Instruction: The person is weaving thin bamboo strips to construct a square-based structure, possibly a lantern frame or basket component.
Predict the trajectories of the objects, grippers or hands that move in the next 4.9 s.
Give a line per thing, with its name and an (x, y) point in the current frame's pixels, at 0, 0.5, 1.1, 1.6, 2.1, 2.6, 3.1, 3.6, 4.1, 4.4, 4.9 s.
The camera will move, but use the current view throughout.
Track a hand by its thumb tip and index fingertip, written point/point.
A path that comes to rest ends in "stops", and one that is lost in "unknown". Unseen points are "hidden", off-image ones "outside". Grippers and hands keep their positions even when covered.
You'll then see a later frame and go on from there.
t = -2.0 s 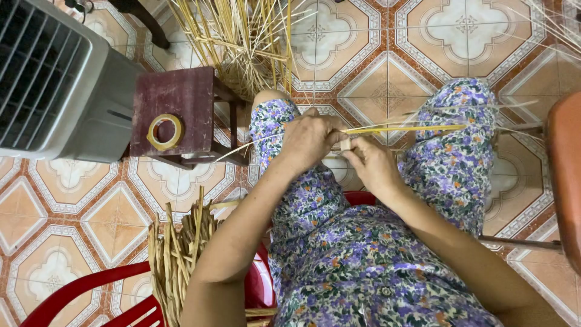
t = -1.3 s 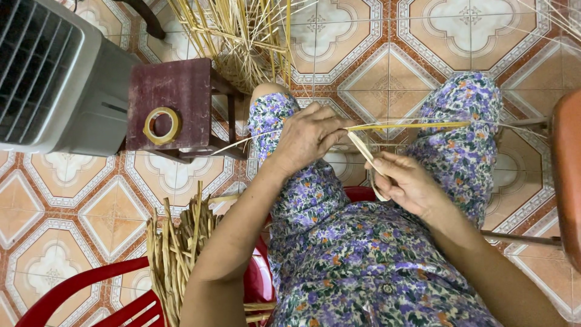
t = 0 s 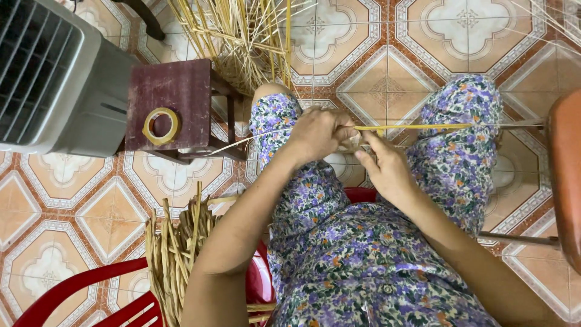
flat dried wrapping strip: (354, 143) (369, 155) (370, 158) (392, 90) (369, 124) (388, 144) (387, 102) (391, 64) (359, 149) (362, 146) (461, 80)
thin pale bamboo strip: (350, 128) (355, 126) (351, 119) (343, 116) (349, 113) (333, 107) (323, 114) (323, 105) stops
left hand: (349, 133)/(350, 131) (392, 124)/(383, 124) (359, 91)/(361, 92) (364, 130)/(355, 118) (366, 119)/(350, 131) (344, 112)/(334, 87) (338, 114)/(357, 102) (354, 121)/(356, 124) (346, 135)/(349, 120) (355, 143)/(361, 131) (352, 128)/(351, 136)
right hand: (360, 149)/(366, 130) (368, 154)/(360, 159) (378, 164)/(367, 170) (407, 94)/(383, 93) (384, 152)/(373, 146) (387, 143)/(380, 152) (393, 100)/(373, 100) (446, 40)/(425, 50) (369, 154)/(370, 136) (360, 157)/(353, 153) (529, 68)/(504, 52)

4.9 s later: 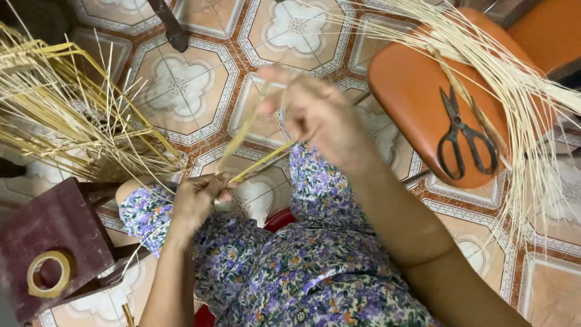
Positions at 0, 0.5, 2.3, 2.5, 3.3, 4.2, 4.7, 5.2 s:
yellow bamboo frame: (247, 172) (231, 180) (224, 189) (224, 189) (224, 189) (226, 190) (233, 188) (241, 180)
flat dried wrapping strip: (252, 118) (214, 167) (201, 158) (201, 160) (183, 153) (247, 100) (232, 161) (245, 195)
thin pale bamboo strip: hidden hidden hidden (289, 106) (259, 166) (255, 179) (251, 180) (248, 177)
left hand: (226, 177)/(232, 182) (211, 174)/(222, 183) (207, 168)/(207, 163) (209, 172)/(205, 164) (206, 164)/(216, 145) (270, 103)/(250, 58) (234, 196)/(222, 185) (232, 183)/(231, 189)
right hand: (289, 88)/(267, 84) (520, 121)/(520, 115) unknown

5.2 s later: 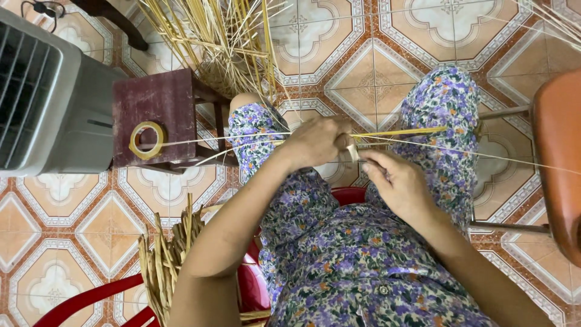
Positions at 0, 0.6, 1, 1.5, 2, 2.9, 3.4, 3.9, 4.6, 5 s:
flat dried wrapping strip: (353, 153) (393, 133) (383, 92) (372, 135) (395, 132) (376, 149) (375, 95) (369, 135) (389, 147) (414, 120)
thin pale bamboo strip: (363, 137) (364, 135) (360, 138) (363, 141) (364, 131) (366, 132) (366, 136) (367, 136) (362, 113) (358, 127)
left hand: (345, 136)/(340, 141) (360, 152)/(365, 135) (360, 133)/(356, 133) (361, 146)/(361, 141) (371, 136)/(368, 127) (353, 130)/(366, 125) (373, 124)/(364, 133) (373, 129)/(366, 119) (363, 114)/(360, 107) (363, 130)/(372, 132)
right hand: (367, 163)/(365, 153) (401, 135)/(385, 139) (398, 155)/(384, 154) (363, 146)/(360, 137) (400, 129)/(382, 129) (381, 155)/(375, 153) (454, 120)/(430, 134) (372, 143)/(368, 136) (401, 155)/(389, 159) (436, 126)/(418, 119)

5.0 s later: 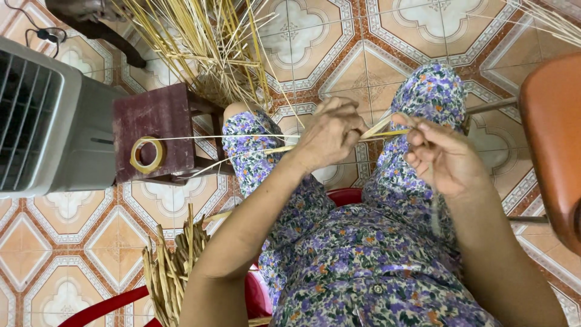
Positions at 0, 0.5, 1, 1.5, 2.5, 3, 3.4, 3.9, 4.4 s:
yellow bamboo frame: (363, 138) (363, 135) (361, 136) (362, 139) (363, 137) (363, 139) (359, 138) (351, 144) (349, 144)
flat dried wrapping strip: (399, 120) (429, 105) (431, 100) (381, 146) (384, 141) (370, 144) (374, 152) (354, 127) (362, 107)
thin pale bamboo strip: (345, 130) (343, 135) (341, 135) (284, 143) stops
left hand: (351, 132)/(360, 134) (369, 126)/(363, 124) (362, 129)/(361, 129) (360, 147)/(367, 139) (370, 127)/(367, 138) (362, 124)/(360, 138) (361, 153)/(371, 135) (350, 133)/(353, 141) (350, 131)/(350, 138)
right hand: (422, 125)/(403, 119) (448, 102)/(408, 103) (518, 144)/(454, 144) (387, 151)/(380, 149) (398, 144)/(393, 134) (373, 148)/(366, 146) (379, 162)/(367, 162) outside outside

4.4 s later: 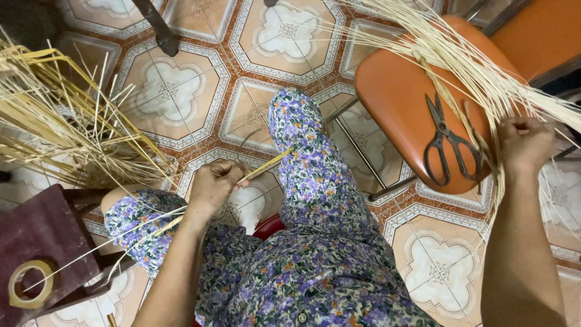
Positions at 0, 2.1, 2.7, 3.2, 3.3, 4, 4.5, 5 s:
yellow bamboo frame: (243, 181) (233, 188) (233, 188) (233, 188) (233, 188) (233, 185) (250, 176) (249, 176)
flat dried wrapping strip: (245, 141) (241, 146) (260, 169) (264, 178) (265, 178) (271, 172) (261, 115) (272, 174)
thin pale bamboo strip: (517, 130) outside (299, 107) (255, 160) (257, 162) (257, 162) (259, 168) (260, 168)
left hand: (243, 166)/(248, 171) (249, 171)/(247, 169) (247, 177)/(242, 173) (250, 174)/(245, 166) (249, 174)/(243, 165) (251, 169)/(237, 164) (259, 178)/(254, 171) (256, 178)/(260, 172)
right hand: (510, 131)/(507, 123) outside (294, 105)/(288, 100) (256, 159)/(252, 154) (255, 163)/(253, 156) (248, 171)/(247, 154) (263, 141)/(267, 145) (277, 179)/(275, 176)

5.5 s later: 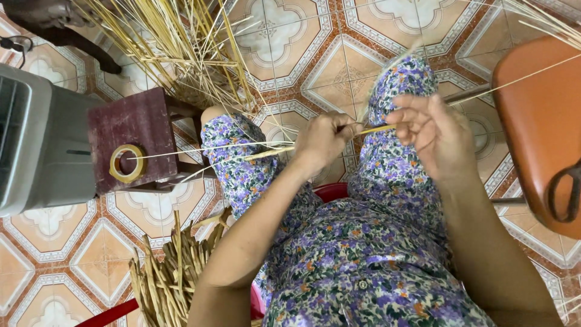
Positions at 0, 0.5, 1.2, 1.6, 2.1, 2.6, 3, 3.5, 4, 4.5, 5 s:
flat dried wrapping strip: (381, 77) (364, 132) (380, 74) (362, 136) (370, 150) (377, 154) (391, 109) (396, 100) (369, 142) (398, 128) (394, 118)
thin pale bamboo strip: (361, 131) (361, 133) (361, 129) (362, 131) (376, 126) (375, 107) (349, 105) (357, 117) (354, 117) (355, 118) (361, 121)
left hand: (360, 130)/(356, 131) (361, 125)/(349, 136) (357, 130)/(357, 135) (359, 126)/(355, 124) (399, 121)/(389, 123) (388, 112)/(384, 121) (366, 118)/(359, 119) (370, 136)/(369, 129) (365, 123)/(366, 138) (366, 127)/(370, 129) (370, 140)/(370, 132)
right hand: (422, 107)/(396, 111) (361, 148)/(362, 124) (410, 117)/(393, 120) (368, 144)/(368, 121) (373, 153)/(369, 156) (388, 169)/(389, 165) (396, 105)/(402, 102) (404, 107)/(399, 113) (378, 152)/(382, 137) (404, 127)/(410, 124) (398, 106)/(396, 108)

